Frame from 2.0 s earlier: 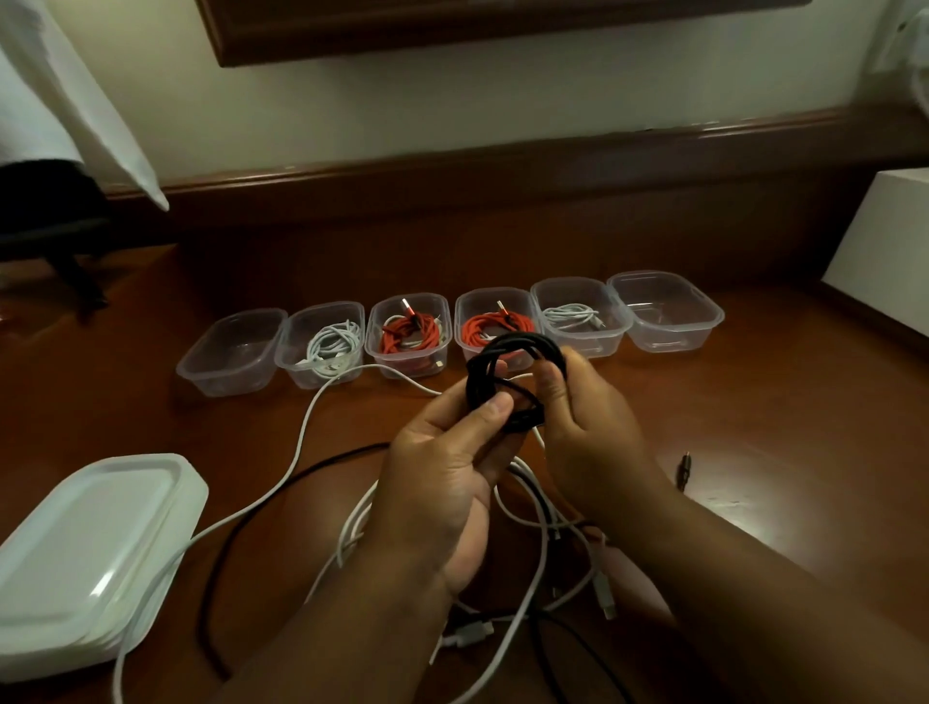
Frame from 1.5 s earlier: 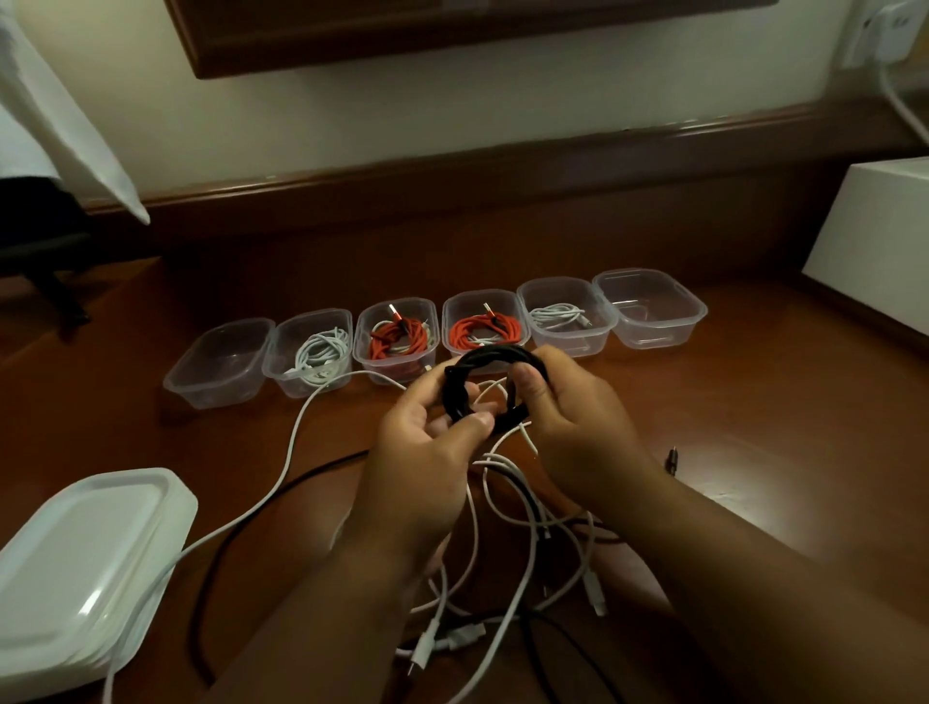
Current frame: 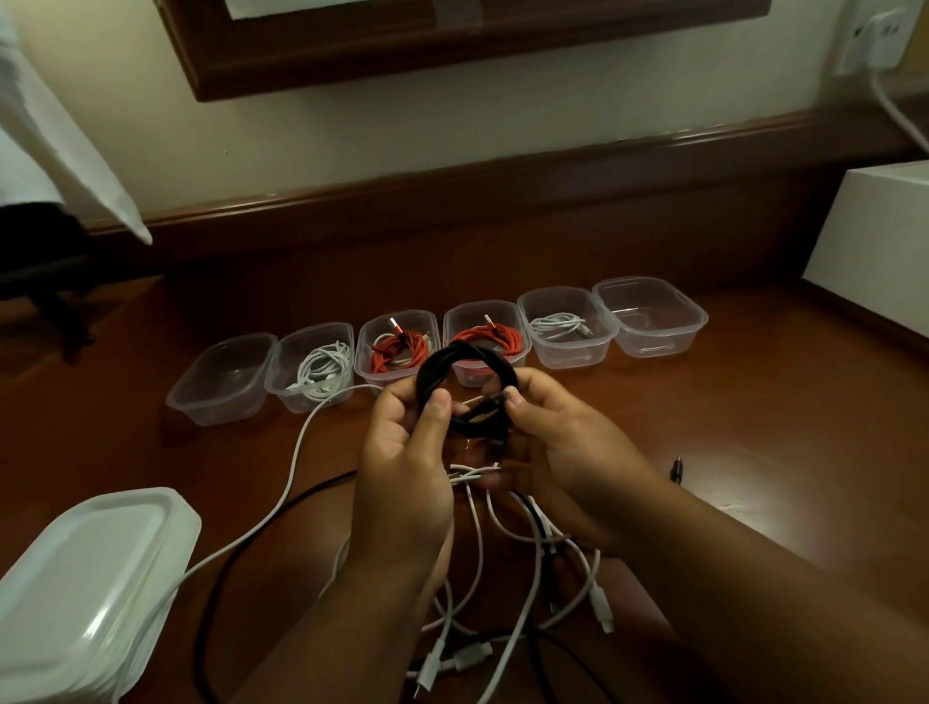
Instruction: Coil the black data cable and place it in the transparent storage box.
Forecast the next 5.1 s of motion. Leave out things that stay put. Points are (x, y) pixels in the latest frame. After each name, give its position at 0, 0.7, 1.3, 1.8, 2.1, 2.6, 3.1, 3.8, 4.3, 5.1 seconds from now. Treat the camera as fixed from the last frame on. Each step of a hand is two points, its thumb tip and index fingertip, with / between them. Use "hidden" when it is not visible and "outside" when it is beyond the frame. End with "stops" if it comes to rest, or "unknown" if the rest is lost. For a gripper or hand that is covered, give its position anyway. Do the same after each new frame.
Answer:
black data cable: (467, 389) (502, 463) (593, 586) (615, 438) (648, 283) (567, 329) (567, 331) (595, 352) stops
black data cable: (283, 505) (283, 505) (283, 505) (283, 505) (283, 505) (283, 505) (283, 505) (283, 505) (557, 582) (676, 165)
loose tangled white cable: (508, 573) (508, 573) (508, 573) (508, 573) (508, 573) (508, 573) (508, 573) (504, 640) outside outside
left hand: (437, 393)/(452, 378) (487, 438)/(483, 371) (505, 513)/(522, 473) (569, 418)/(573, 382) (565, 333)/(564, 299) (568, 353)/(567, 331) (571, 348)/(568, 328) (583, 620)/(529, 613) (498, 642)/(488, 647) (487, 549)/(483, 499)
right hand: (502, 393)/(470, 385) (498, 434)/(477, 428) (677, 495)/(687, 488) (692, 381)/(686, 366) (683, 247)/(683, 245) (573, 306)/(572, 304) (563, 312)/(562, 309) (593, 509)/(594, 517) (614, 664)/outside outside

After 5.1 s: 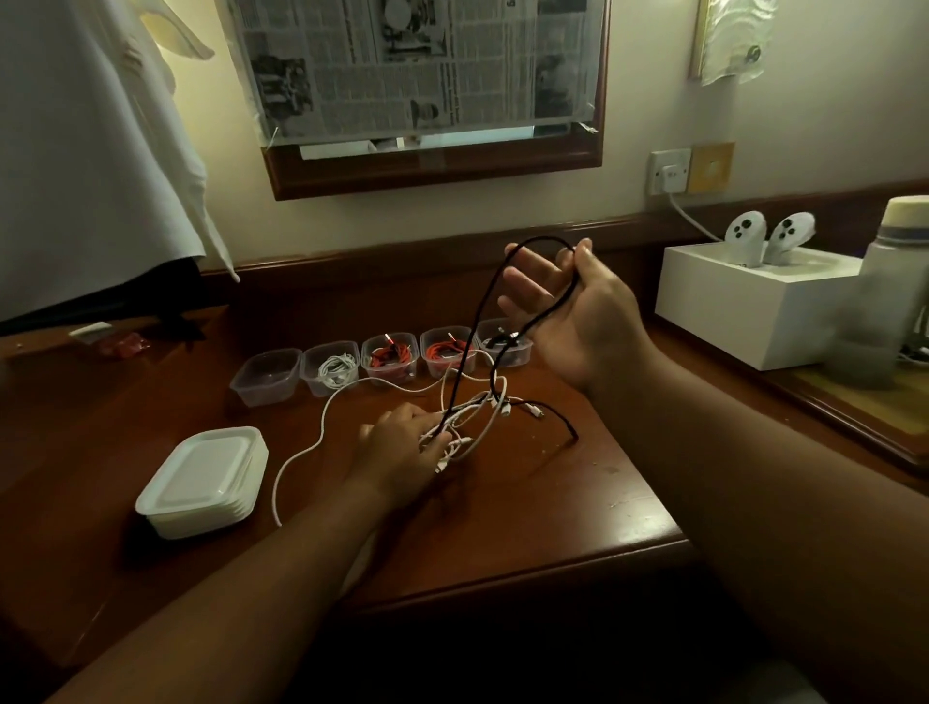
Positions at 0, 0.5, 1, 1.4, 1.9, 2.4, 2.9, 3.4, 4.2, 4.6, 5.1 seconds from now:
black data cable: (530, 247) (494, 267) (504, 306) (538, 299) (518, 277) (489, 326) (499, 302) (550, 291) (526, 294) (513, 322) (441, 510)
loose tangled white cable: (462, 428) (467, 470) stops
left hand: (446, 425)/(444, 408) (444, 307)/(442, 312) (461, 357)/(463, 352) (454, 359)/(453, 367) (466, 362)/(461, 387) (456, 313)/(452, 344) (463, 329)/(478, 334) (481, 354)/(480, 360) (475, 364)/(479, 385) (416, 286)/(436, 298) (437, 406)/(443, 423)
right hand: (581, 249)/(549, 254) (451, 340)/(459, 354) (488, 296)/(473, 321) (492, 276)/(501, 300) (525, 254)/(504, 270) (465, 346)/(479, 340) (491, 294)/(489, 310) (537, 281)/(539, 287) (511, 295)/(510, 295) (498, 338)/(496, 337) (527, 554)/(495, 536)

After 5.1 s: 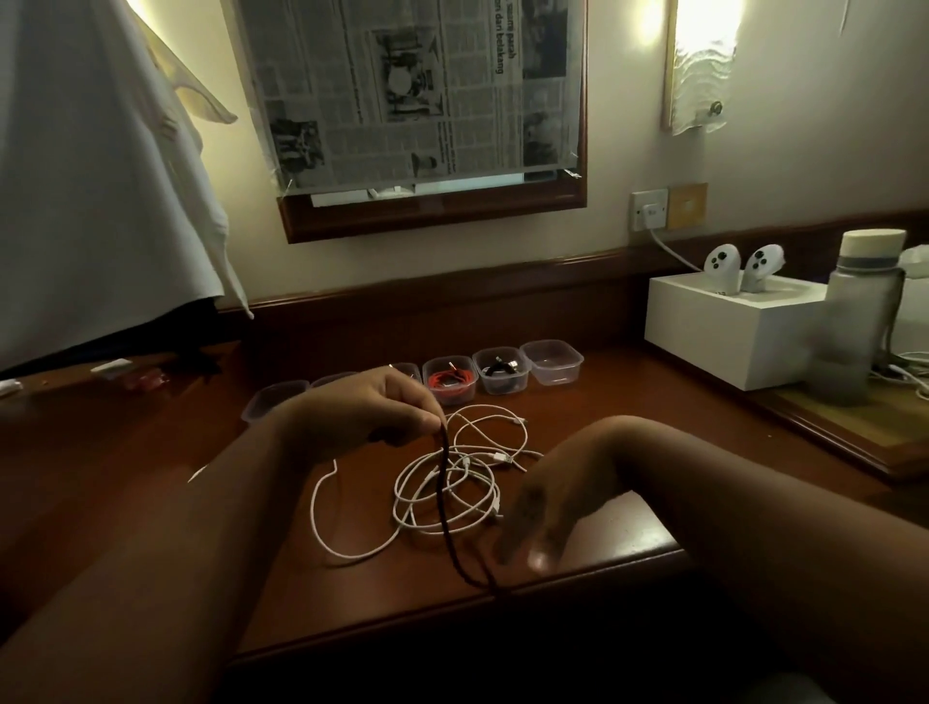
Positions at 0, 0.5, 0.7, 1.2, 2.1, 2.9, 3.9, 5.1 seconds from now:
black data cable: (447, 530) (501, 435) (494, 435) (514, 404) (464, 457) (486, 453) (500, 401) (446, 447)
left hand: (445, 423)/(450, 438) (458, 369)/(480, 379) (470, 375)/(491, 379) (499, 440)/(520, 443) (459, 448)/(460, 457) (471, 440)/(463, 448) (484, 476)/(501, 482) (485, 455)/(465, 407)
right hand: (529, 557)/(500, 546) (465, 390)/(486, 407) (461, 393)/(450, 424) (494, 330)/(479, 349) (456, 431)/(477, 473) (469, 402)/(466, 472) (463, 409)/(468, 434) (442, 403)/(455, 470)

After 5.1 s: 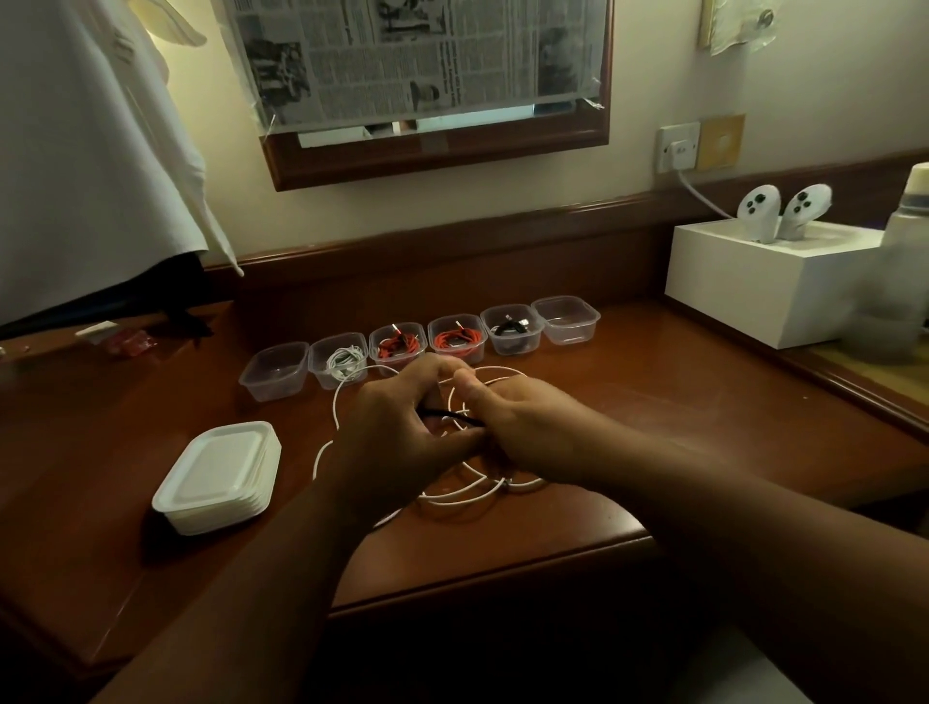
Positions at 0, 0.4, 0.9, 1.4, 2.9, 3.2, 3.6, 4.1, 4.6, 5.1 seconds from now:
black data cable: (457, 418) (483, 437) (461, 375) (464, 374) (485, 353) (488, 351) (485, 355) (483, 357) (478, 365) (487, 358)
left hand: (503, 429)/(478, 373) (498, 423)/(479, 437) (444, 341)/(457, 362) (463, 346)/(476, 360) (457, 335)/(461, 327) (470, 340)/(470, 336) (480, 359)/(489, 357) (480, 351)/(486, 361) (469, 375)/(475, 350) (471, 377)/(475, 354)
right hand: (451, 368)/(467, 443) (467, 370)/(457, 457) (465, 341)/(443, 356) (472, 352)/(460, 342) (495, 319)/(484, 327) (500, 319)/(490, 330) (494, 322)/(485, 334) (488, 322)/(482, 335) (483, 330)/(480, 340) (496, 323)/(487, 334)

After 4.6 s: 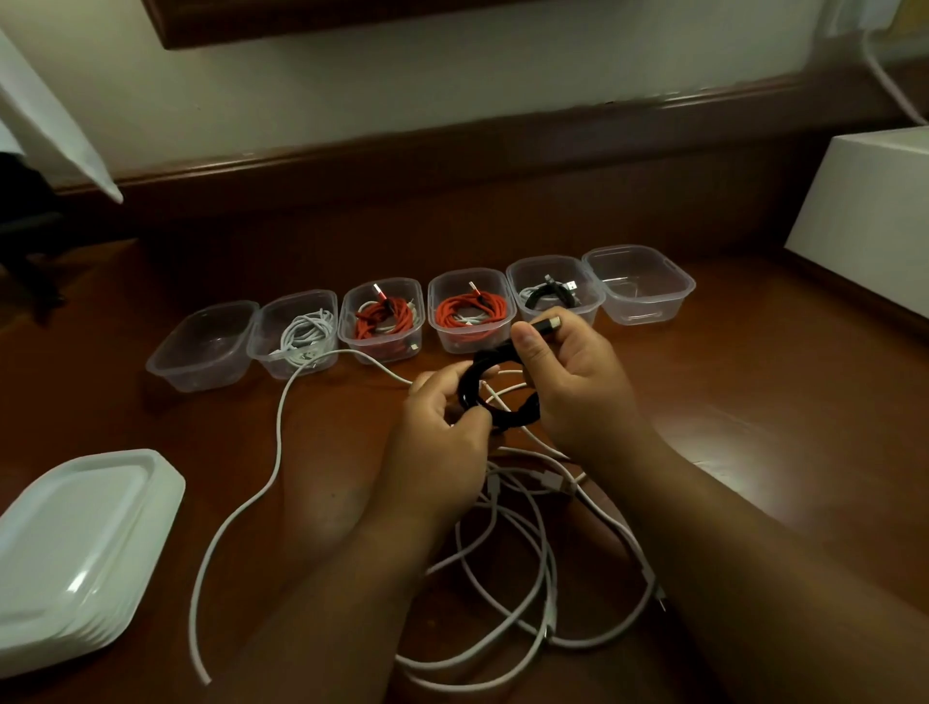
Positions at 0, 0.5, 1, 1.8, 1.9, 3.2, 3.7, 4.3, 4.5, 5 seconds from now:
black data cable: (502, 388) (516, 377) (525, 363) (479, 365) (473, 366) (478, 374) (470, 371) (462, 400) (472, 420) (465, 617)
left hand: (485, 401)/(499, 355) (488, 408)/(498, 372) (496, 385)/(495, 373) (459, 376)/(439, 357) (453, 375)/(433, 358) (443, 368)/(429, 347) (432, 360)/(411, 343) (436, 376)/(469, 361) (473, 403)/(488, 366) (431, 449)/(389, 531)
right hand: (516, 325)/(509, 344) (539, 311)/(523, 332) (565, 319)/(539, 346) (528, 336)/(499, 346) (523, 338)/(485, 349) (491, 368)/(481, 365) (481, 371)/(475, 364) (481, 381)/(474, 388) (490, 378)/(492, 402) (513, 416)/(500, 458)

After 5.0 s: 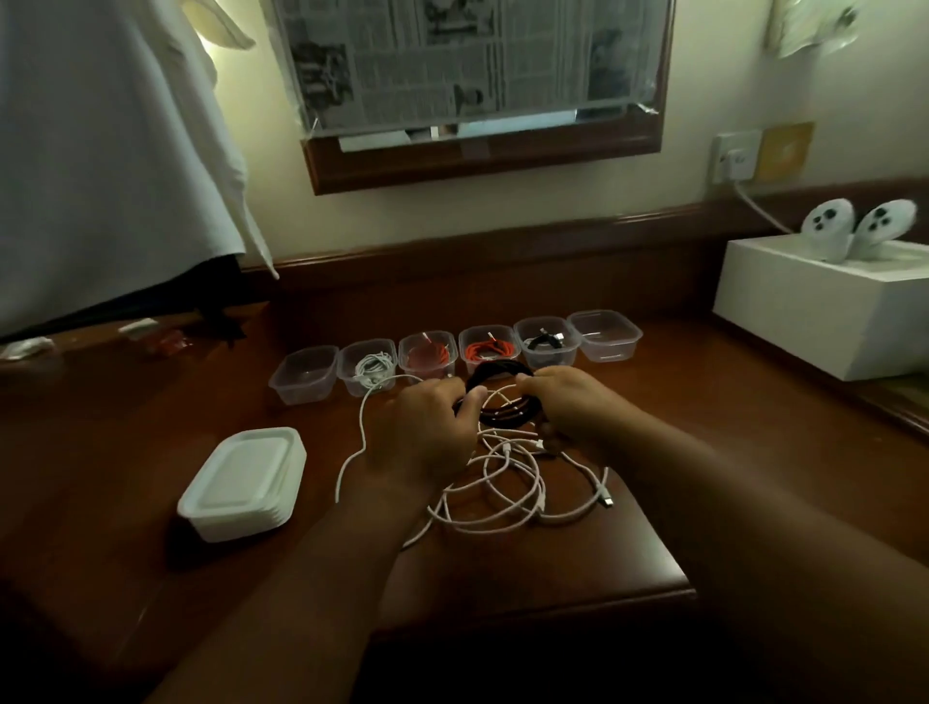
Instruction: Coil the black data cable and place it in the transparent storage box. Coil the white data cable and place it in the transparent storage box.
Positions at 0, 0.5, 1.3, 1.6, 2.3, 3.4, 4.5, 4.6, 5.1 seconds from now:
black data cable: (502, 393) (496, 418) (368, 361) (342, 353) (313, 351) (292, 377) stops
white data cable: (364, 399) (364, 399) (364, 399) (364, 399) (364, 399) (375, 403) (429, 273) (396, 304) (400, 353)
left hand: (481, 384)/(463, 418) (460, 404)/(450, 433) (356, 383)/(355, 367) (338, 370)/(340, 364) (300, 360)/(296, 352) (355, 445)/(361, 456) (452, 375)/(458, 386) (447, 371)/(454, 384) (399, 344)/(426, 354)
right hand: (517, 376)/(511, 399) (513, 382)/(512, 401) (383, 359)/(375, 372) (371, 354)/(363, 371) (373, 422)/(373, 401) (427, 496)/(424, 482) (450, 301)/(437, 319) (433, 332)/(425, 352) (442, 392)/(428, 411)

